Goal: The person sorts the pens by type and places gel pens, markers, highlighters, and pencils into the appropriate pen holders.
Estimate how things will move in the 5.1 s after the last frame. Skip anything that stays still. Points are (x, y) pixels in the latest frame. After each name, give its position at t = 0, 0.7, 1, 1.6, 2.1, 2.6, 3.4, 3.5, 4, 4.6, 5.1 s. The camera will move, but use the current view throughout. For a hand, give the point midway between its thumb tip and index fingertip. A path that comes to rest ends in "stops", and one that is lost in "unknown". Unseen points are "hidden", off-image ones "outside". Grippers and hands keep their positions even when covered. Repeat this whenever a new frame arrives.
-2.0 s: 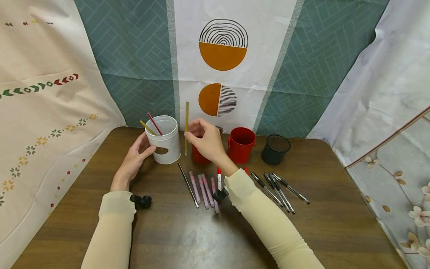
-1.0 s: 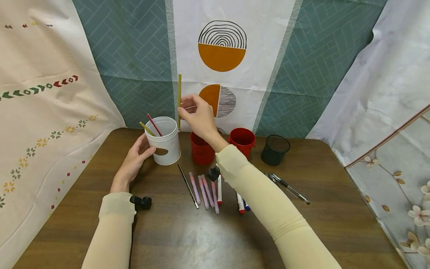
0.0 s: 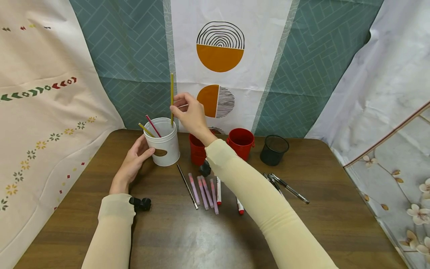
yellow pencil: (172, 100) (163, 106) (164, 109) (163, 114) (151, 129) stops
right hand: (170, 103) (162, 109) (163, 112) (162, 116) (165, 116) (175, 122) (181, 141) (181, 145) (179, 163) (179, 175) (181, 179)

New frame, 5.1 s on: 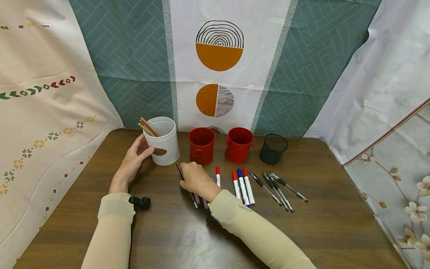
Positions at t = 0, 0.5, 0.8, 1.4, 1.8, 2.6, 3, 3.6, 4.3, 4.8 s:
black pencil: (187, 185) (185, 186) (184, 186) (180, 181) (178, 175) (178, 157) (178, 148) (178, 132) (176, 106) (170, 97)
right hand: (180, 178) (180, 181) (180, 183) (174, 178) (175, 172) (175, 155) (175, 147) (176, 130) (173, 107) (168, 96)

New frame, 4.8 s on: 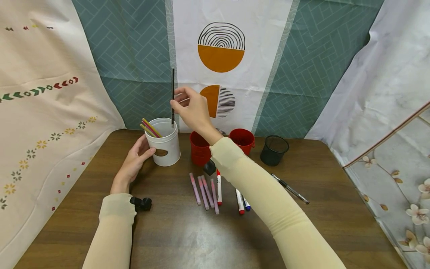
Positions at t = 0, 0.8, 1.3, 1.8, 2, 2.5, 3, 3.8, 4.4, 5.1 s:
black pencil: (173, 97) (165, 101) (166, 109) (164, 114) (164, 116) (161, 127) stops
right hand: (170, 97) (163, 101) (163, 109) (162, 114) (162, 115) (162, 117) (170, 114) (185, 117) (207, 126) (226, 138)

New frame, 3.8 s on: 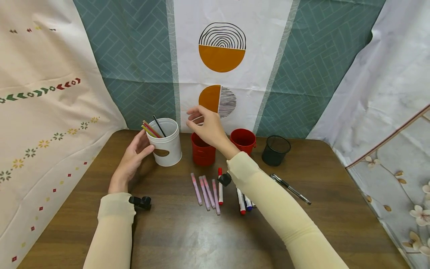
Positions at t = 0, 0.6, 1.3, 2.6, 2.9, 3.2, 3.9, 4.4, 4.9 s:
left hand: (147, 137) (138, 128) (139, 122) (188, 135) (193, 138) stops
right hand: (186, 117) (208, 126) (227, 138) (235, 145) (235, 145) (235, 146) (234, 148) (231, 150) (221, 159)

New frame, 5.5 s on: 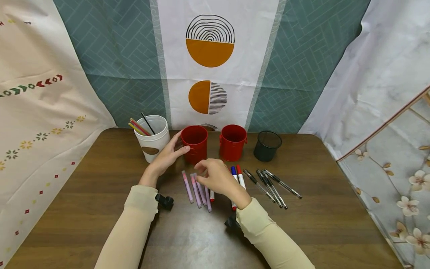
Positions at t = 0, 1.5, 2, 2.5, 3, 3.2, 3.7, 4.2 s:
pink and purple highlighter: (187, 187) (186, 183) (192, 178) (203, 162) (207, 145) (210, 139) (213, 130) (207, 125)
right hand: (193, 174) (186, 187) (191, 181) (201, 163) (205, 147) (208, 140) (211, 131) (205, 126)

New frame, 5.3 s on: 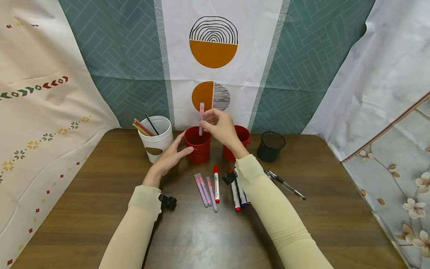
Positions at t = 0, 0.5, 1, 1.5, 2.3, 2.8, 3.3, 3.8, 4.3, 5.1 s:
pink and purple highlighter: (201, 119) (199, 122) (198, 125) (195, 139) stops
right hand: (199, 120) (198, 123) (197, 126) (199, 127) (203, 146) (202, 155) (201, 163) (200, 172) (196, 181) (196, 190)

